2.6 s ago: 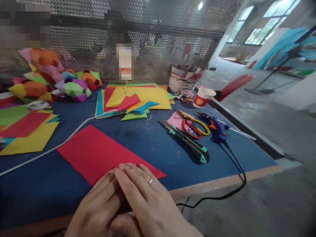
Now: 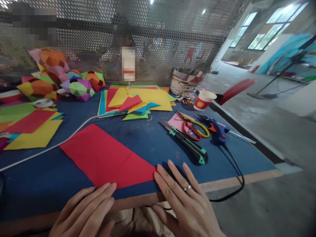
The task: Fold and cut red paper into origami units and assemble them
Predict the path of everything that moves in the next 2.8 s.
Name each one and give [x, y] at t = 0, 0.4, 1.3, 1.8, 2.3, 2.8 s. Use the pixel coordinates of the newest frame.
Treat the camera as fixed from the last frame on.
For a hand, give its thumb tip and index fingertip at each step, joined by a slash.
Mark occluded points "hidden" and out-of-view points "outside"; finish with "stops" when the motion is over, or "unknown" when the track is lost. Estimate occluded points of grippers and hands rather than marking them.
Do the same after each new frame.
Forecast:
red paper sheet with diagonal fold: [105, 158] [106, 159] [96, 173] [100, 174] [110, 180] [111, 166]
left hand: [104, 210]/[115, 199] [105, 211]/[115, 200] [93, 223]/[100, 219] [100, 215]/[109, 202] [94, 218]/[110, 207] [86, 202]/[95, 201]
right hand: [158, 196]/[153, 175] [161, 201]/[156, 184] [145, 204]/[128, 198] [150, 209]/[133, 195] [143, 205]/[121, 195] [143, 185]/[126, 177]

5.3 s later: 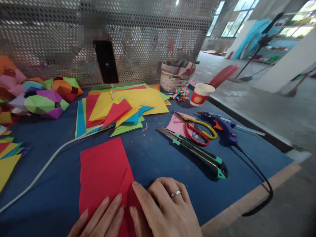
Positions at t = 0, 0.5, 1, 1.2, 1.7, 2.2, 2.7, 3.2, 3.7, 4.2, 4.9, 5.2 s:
red paper sheet with diagonal fold: [106, 179] [106, 180] [107, 186] [105, 186] [103, 191] [106, 193] [101, 205] [97, 214] [102, 204] [104, 201] [108, 199] [107, 203]
right hand: [139, 201]/[134, 183] [139, 203]/[133, 185] [137, 207]/[130, 188] [135, 207]/[130, 190] [124, 228]/[135, 183] [154, 217]/[144, 186] outside/[111, 231] outside outside/[113, 234] outside outside/[142, 231] outside/[143, 234]

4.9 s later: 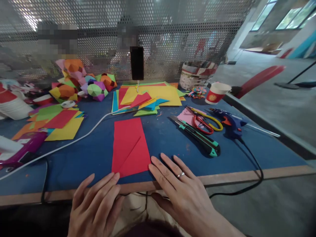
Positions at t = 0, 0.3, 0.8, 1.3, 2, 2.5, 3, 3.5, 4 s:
red paper sheet with diagonal fold: [130, 145] [131, 146] [131, 142] [131, 143] [129, 146] [127, 144] [131, 147] [134, 145] [135, 140]
black and green utility knife: [197, 136] [197, 136] [197, 136] [197, 136] [197, 136] [197, 136] [184, 136] [181, 164] [190, 137]
left hand: [117, 191]/[120, 188] [113, 195]/[116, 190] [141, 201]/[142, 178] [124, 199]/[125, 186] [119, 192]/[122, 189] [112, 186]/[120, 179] [141, 155]/[140, 140] [143, 149]/[142, 135] [141, 153]/[153, 142]
right hand: [154, 189]/[148, 166] [155, 188]/[148, 167] [156, 186]/[148, 167] [128, 206]/[129, 173] [146, 193]/[142, 172] [199, 154]/[195, 135] [194, 145]/[186, 130] [199, 174]/[180, 157] [206, 148]/[192, 135]

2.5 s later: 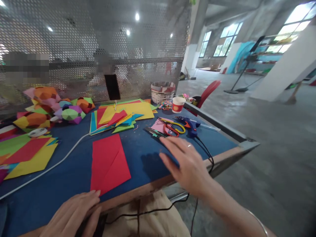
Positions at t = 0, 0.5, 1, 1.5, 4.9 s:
red paper sheet with diagonal fold: [109, 163] [112, 165] [114, 163] [115, 158] [115, 154]
black and green utility knife: [158, 135] [156, 144] [154, 170] [161, 144] [161, 138]
left hand: [93, 209]/[100, 199] [119, 167]/[118, 154] [120, 162]/[120, 149] [121, 167]/[130, 154] [125, 158]/[130, 154]
right hand: [164, 155]/[160, 141] [165, 149]/[157, 138] [168, 172]/[153, 162] [174, 150]/[163, 142] [128, 88]/[131, 86]

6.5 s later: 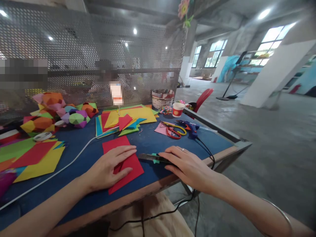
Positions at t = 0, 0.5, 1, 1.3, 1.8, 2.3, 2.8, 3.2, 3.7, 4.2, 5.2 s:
black and green utility knife: [161, 159] [164, 171] [164, 173] [164, 174] [163, 175] [161, 173] [168, 149] [170, 146] stops
left hand: [129, 167]/[138, 151] [131, 169]/[139, 156] [134, 177]/[143, 158] [134, 178]/[142, 158] [135, 179]/[143, 158] [132, 173]/[141, 161] [130, 173]/[136, 158] [130, 174]/[138, 159] [106, 207]/[120, 195] [109, 212]/[119, 196] [104, 217]/[113, 200]
right hand: [167, 165]/[158, 155] [171, 177]/[161, 168] [179, 177]/[161, 169] [182, 179]/[161, 171] [179, 182]/[160, 172] [176, 178]/[158, 171] [174, 154]/[166, 145] [163, 160]/[151, 155] [129, 180]/[132, 183] [124, 190]/[137, 183] [146, 176]/[153, 172]

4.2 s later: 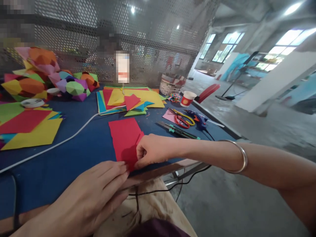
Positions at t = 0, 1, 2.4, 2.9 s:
red paper sheet with diagonal fold: [126, 142] [130, 144] [135, 144] [138, 143]
black and green utility knife: [179, 132] [179, 132] [177, 135] [182, 143]
left hand: [123, 191]/[132, 176] [112, 193]/[123, 178] [151, 135]/[142, 125] [152, 139]/[144, 131]
right hand: [133, 170]/[147, 165] [156, 159]/[163, 157] [183, 142]/[177, 131] [188, 151]/[180, 140]

